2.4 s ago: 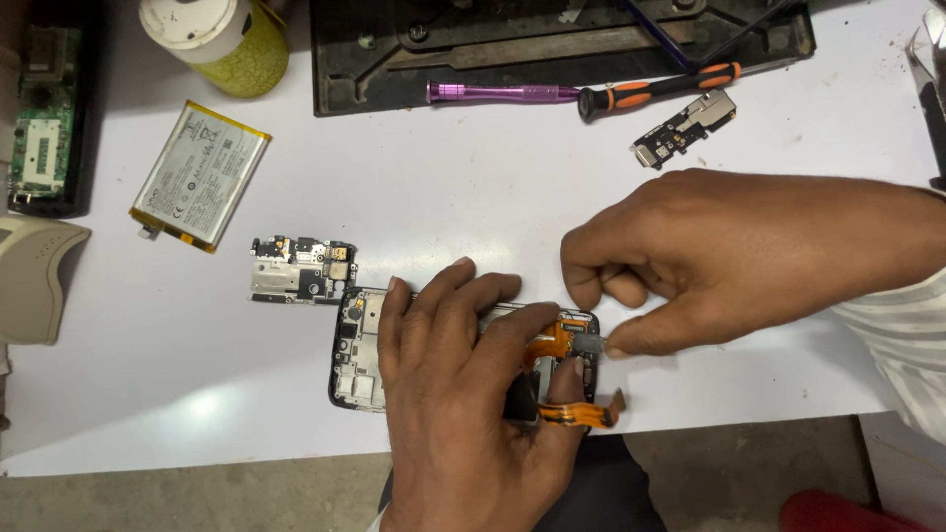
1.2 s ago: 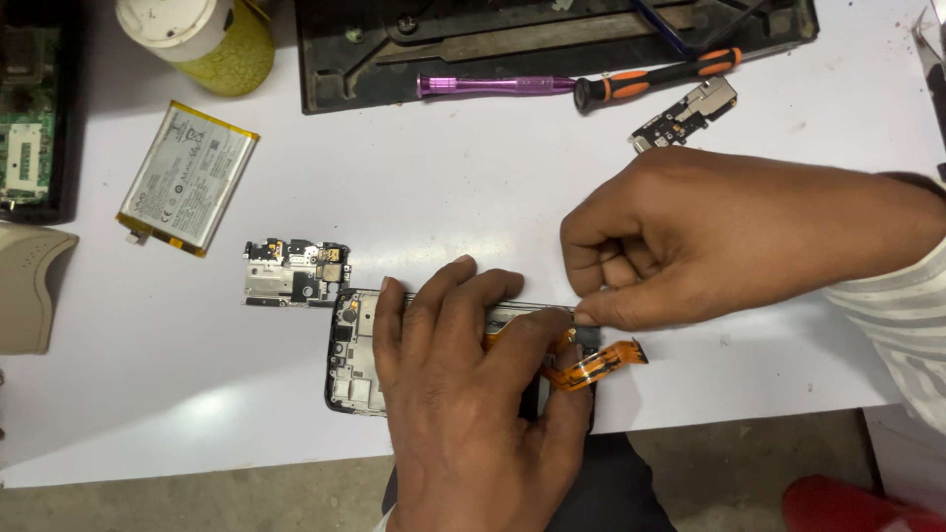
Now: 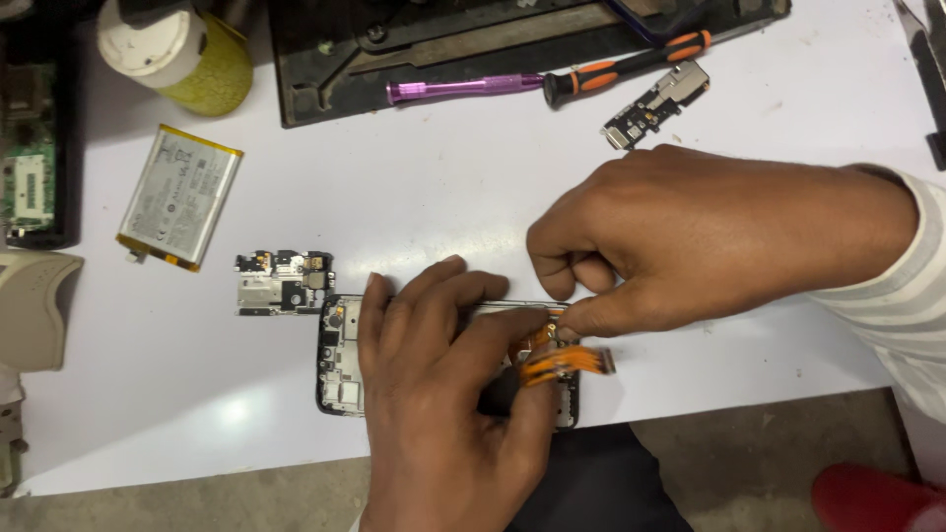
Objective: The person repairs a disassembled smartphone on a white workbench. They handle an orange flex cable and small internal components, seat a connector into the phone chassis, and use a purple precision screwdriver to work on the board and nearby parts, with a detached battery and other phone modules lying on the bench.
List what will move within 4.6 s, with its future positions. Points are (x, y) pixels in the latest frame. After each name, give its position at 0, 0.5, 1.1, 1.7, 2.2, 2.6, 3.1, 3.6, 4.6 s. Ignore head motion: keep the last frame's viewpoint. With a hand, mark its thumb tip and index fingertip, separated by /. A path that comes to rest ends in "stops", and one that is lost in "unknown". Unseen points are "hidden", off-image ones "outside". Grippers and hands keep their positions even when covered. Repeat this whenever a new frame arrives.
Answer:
wide orange flex cable: (522, 344) (475, 329) (444, 338) (449, 342) (452, 343) (462, 348) (448, 352) (524, 339) (531, 335)
narrow orange flex cable: (566, 364) (568, 409) (583, 431) (591, 435) (588, 440) (598, 444) (581, 450) (506, 432) hidden
left hand: (538, 380)/(537, 325) (531, 418)/(540, 387) (552, 408)/(533, 418) (590, 428)/(544, 425) (588, 446)/(551, 427) (596, 430)/(553, 431) (569, 470)/(545, 434) (479, 447)/(470, 406) (496, 443)/(534, 369)
right hand: (572, 335)/(593, 293) (575, 329)/(605, 284) (542, 316)/(544, 299) (581, 341)/(603, 309) (596, 334)/(612, 305) (595, 334)/(623, 304) (653, 394)/(573, 351) (646, 391)/(565, 354) (645, 401)/(578, 351)

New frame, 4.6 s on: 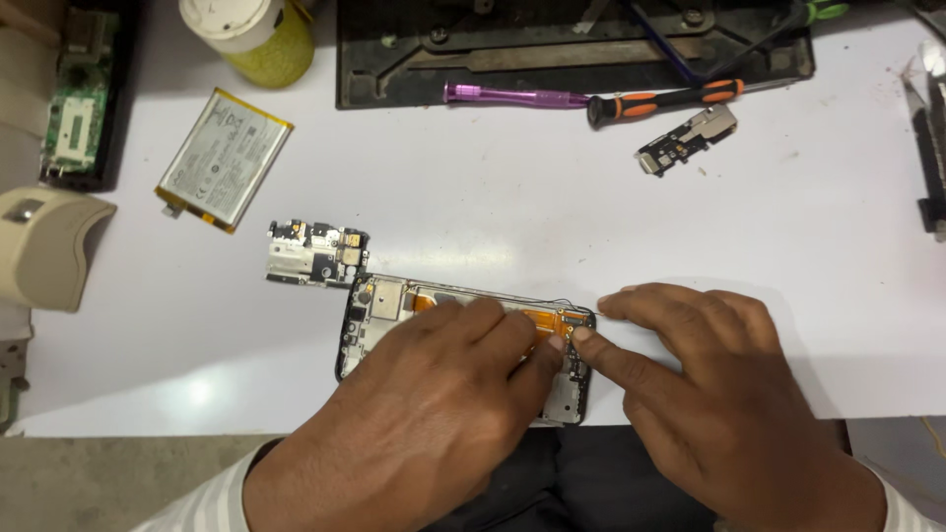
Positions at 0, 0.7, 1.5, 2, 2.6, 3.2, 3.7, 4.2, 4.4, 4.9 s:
wide orange flex cable: (541, 321) (526, 337) (495, 336) (515, 334) (490, 342) (493, 345) (499, 344) (492, 348) (489, 345) (504, 341)
open smartphone chassis: (466, 349) (442, 350) (435, 356) (425, 362) (421, 366) stops
left hand: (501, 413)/(544, 349) (460, 355)/(481, 339) (451, 352)/(494, 292) (440, 362)/(499, 357) (422, 375)/(487, 368) (430, 382)/(464, 376) (429, 382)/(453, 366) (451, 388)/(454, 381) (446, 394)/(463, 381) (442, 379)/(495, 380)
right hand: (637, 396)/(582, 341) (615, 393)/(565, 354) (578, 386)/(553, 353) (575, 398)/(544, 364) (561, 433)/(525, 384) (563, 448)/(530, 401) (571, 427)/(535, 363) (566, 441)/(527, 393) (570, 439)/(526, 401) (578, 417)/(532, 372)

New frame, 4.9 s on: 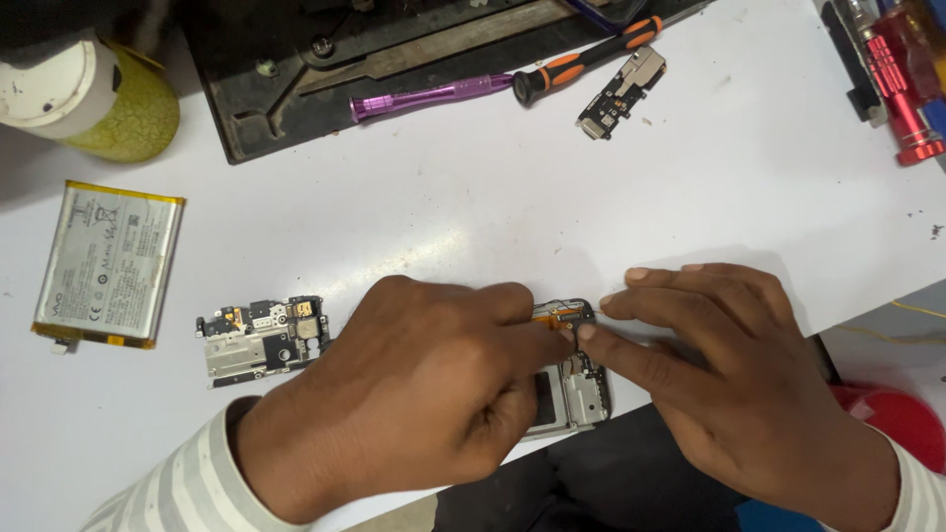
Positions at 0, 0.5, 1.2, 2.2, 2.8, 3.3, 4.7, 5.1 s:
purple precision screwdriver: (433, 95) (433, 95) (433, 95) (433, 95) (433, 95) (433, 95) (433, 95) (436, 68)
wide orange flex cable: (550, 318) (563, 319) (556, 316) (565, 311) (569, 316) (552, 315) (450, 244) (445, 244)
open smartphone chassis: (470, 378) (476, 375) (471, 373) (471, 374) (480, 375) (477, 371) (443, 273) (436, 271)
left hand: (508, 381)/(562, 362) (506, 377)/(561, 353) (482, 399)/(527, 387) (491, 370)/(548, 364) (499, 379)/(546, 380) (530, 405)/(551, 377) (568, 320)/(547, 256) (541, 274)/(538, 226)
right hand: (644, 368)/(589, 340) (648, 375)/(589, 336) (656, 356)/(592, 337) (647, 366)/(596, 350) (660, 362)/(592, 356) (660, 374)/(593, 350) (569, 17)/outside (485, 69)/(478, 50)

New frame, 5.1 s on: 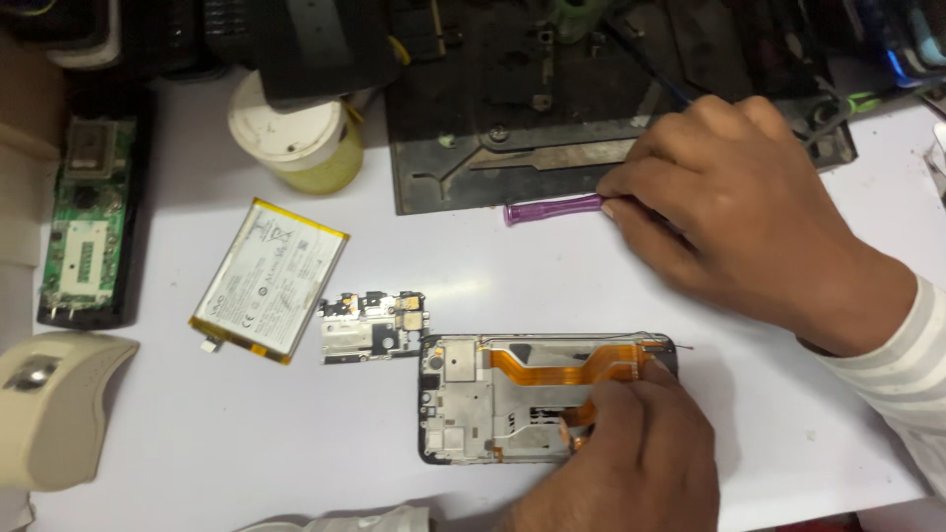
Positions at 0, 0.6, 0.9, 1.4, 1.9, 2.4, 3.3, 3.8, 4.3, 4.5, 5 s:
purple precision screwdriver: (573, 205) (651, 88) (612, 85) (585, 108) (608, 103) (762, 259) (810, 286) (803, 298) (848, 389) (863, 415) (848, 468)
left hand: (635, 421)/(643, 375) (631, 432)/(639, 388) (632, 420)/(640, 379) (631, 414)/(644, 374) (639, 417)/(643, 374) (635, 428)/(645, 383) (627, 404)/(646, 376) (633, 404)/(652, 387) (631, 409)/(651, 390) (631, 414)/(650, 391) (652, 438)/(658, 395)
right hand: (618, 215)/(613, 196) (613, 118)/(616, 108) (589, 106)/(587, 93) (570, 130)/(568, 108) (591, 121)/(588, 97) (754, 253)/(744, 230) (784, 293)/(772, 274) (779, 313)/(762, 294) (832, 355)/(824, 324) (851, 408)/(854, 387) (798, 444)/(811, 424)

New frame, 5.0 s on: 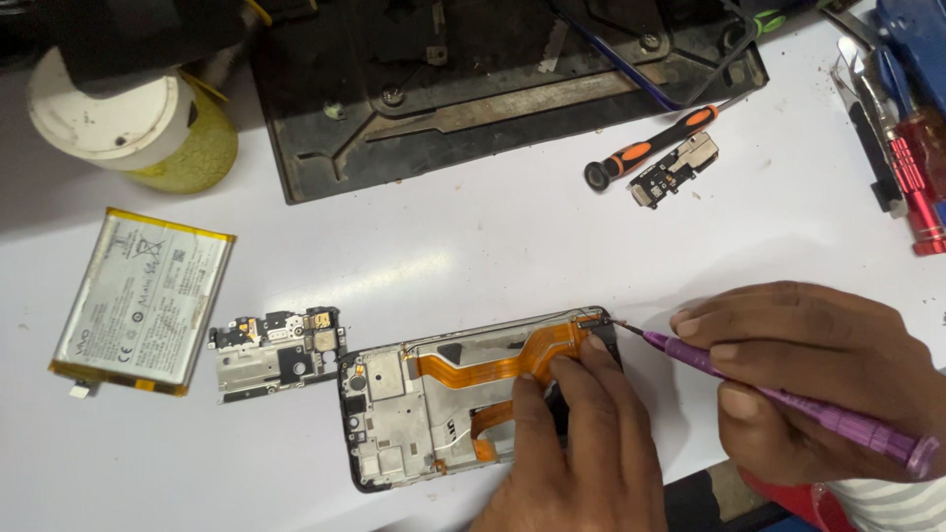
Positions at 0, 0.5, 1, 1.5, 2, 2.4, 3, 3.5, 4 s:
purple precision screwdriver: (769, 392) (770, 402) (762, 413) (757, 420) (763, 428) (768, 430) (773, 431) (781, 416) (779, 359)
left hand: (590, 392)/(591, 349) (587, 409)/(594, 358) (596, 416)/(596, 363) (597, 416)/(596, 366) (606, 415)/(601, 367) (600, 414)/(599, 366) (596, 413)/(599, 366) (602, 415)/(601, 362) (620, 443)/(605, 382)
right hand: (724, 375)/(734, 353) (715, 378)/(722, 358) (702, 384)/(720, 366) (699, 385)/(717, 377) (699, 390)/(719, 383) (706, 395)/(728, 379) (707, 400)/(726, 380) (716, 386)/(730, 370) (724, 350)/(731, 317)

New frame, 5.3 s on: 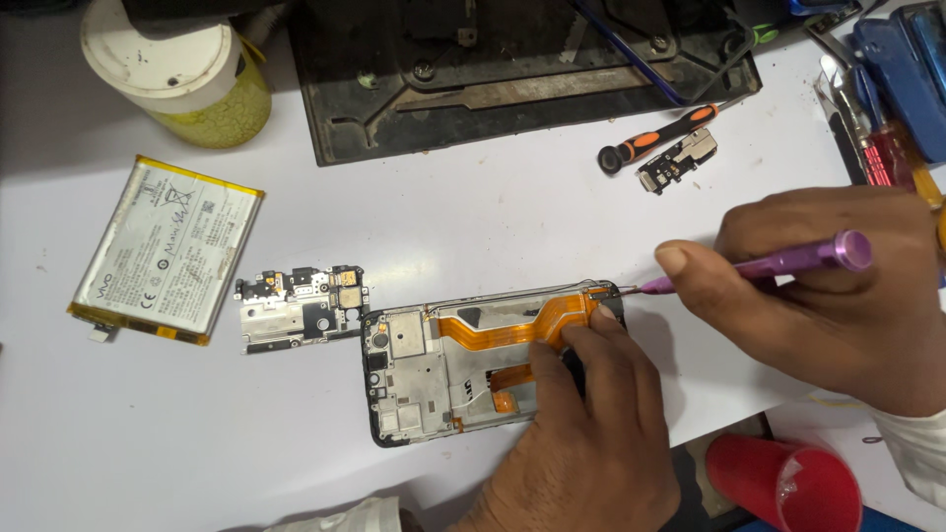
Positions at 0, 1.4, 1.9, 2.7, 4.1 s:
purple precision screwdriver: (754, 267) (684, 286) (678, 288) (682, 280) (660, 303)
left hand: (619, 403)/(605, 339) (625, 414)/(608, 346) (623, 415)/(606, 347) (619, 412)/(608, 346) (598, 441)/(585, 370)
right hand: (678, 258)/(753, 310) (714, 290)/(754, 288) (712, 302)/(694, 264) (712, 309)/(724, 271) (691, 323)/(711, 272)

